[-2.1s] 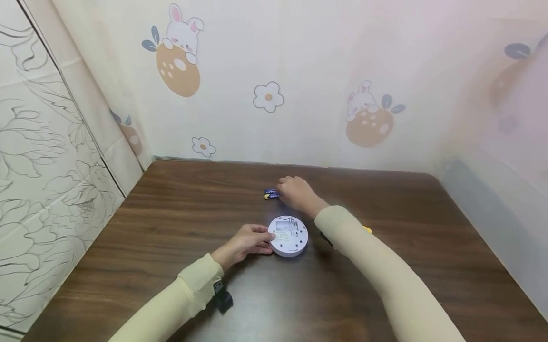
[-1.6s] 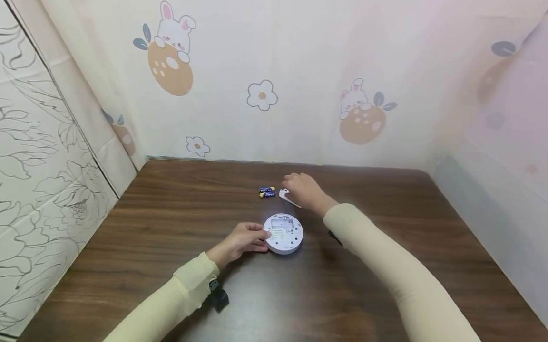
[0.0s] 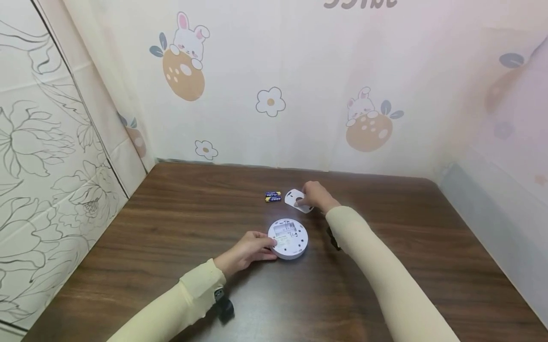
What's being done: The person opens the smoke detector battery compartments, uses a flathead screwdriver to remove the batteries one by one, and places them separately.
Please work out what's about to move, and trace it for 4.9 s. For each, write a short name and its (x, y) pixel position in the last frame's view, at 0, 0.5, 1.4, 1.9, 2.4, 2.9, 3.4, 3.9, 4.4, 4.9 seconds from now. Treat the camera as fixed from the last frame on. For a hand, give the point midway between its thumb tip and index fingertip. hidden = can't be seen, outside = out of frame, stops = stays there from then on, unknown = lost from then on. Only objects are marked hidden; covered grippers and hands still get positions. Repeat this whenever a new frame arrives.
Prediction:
flat white mounting plate: (298, 200) (297, 203) (299, 203) (301, 201) (303, 204) (297, 217) (290, 230) (287, 233) stops
right hand: (308, 204) (310, 196) (311, 199) (310, 198) (313, 200) (303, 213) (296, 225) (292, 228) stops

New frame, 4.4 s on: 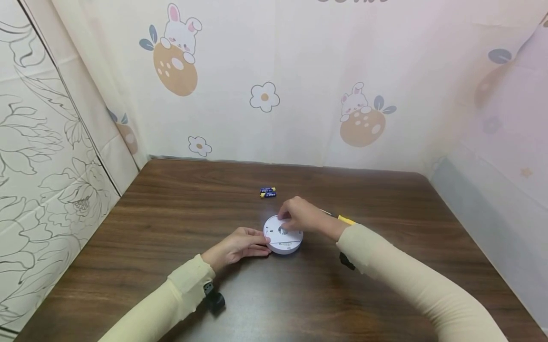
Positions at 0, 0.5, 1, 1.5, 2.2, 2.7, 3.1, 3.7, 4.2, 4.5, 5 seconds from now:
right hand: (288, 224) (288, 225) (288, 225) (290, 225) (298, 224) (305, 233) stops

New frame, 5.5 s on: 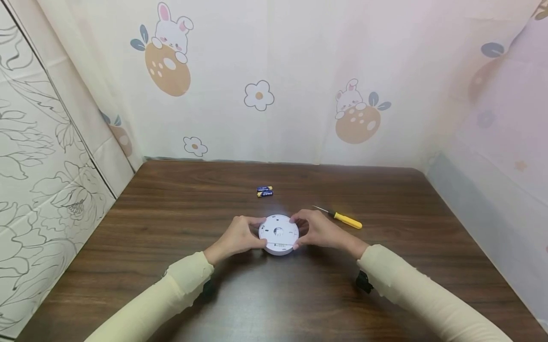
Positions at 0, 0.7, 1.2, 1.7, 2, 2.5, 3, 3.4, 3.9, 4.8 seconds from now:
round white smoke detector: (278, 240) (279, 241) (280, 240) (279, 240) (280, 239) (279, 228) (279, 218) (278, 214) (281, 210) (279, 219)
flat white mounting plate: (278, 231) (279, 230) (279, 231) (279, 231) (280, 231) (279, 224) (279, 218) (278, 218) (281, 216) hidden
left hand: (276, 233) (275, 232) (272, 226) (271, 230) (271, 230) (270, 222) (270, 213) (267, 208) (271, 208) (272, 217)
right hand: (299, 235) (300, 235) (304, 227) (304, 227) (305, 227) (305, 220) (307, 211) (306, 209) (307, 205) (303, 215)

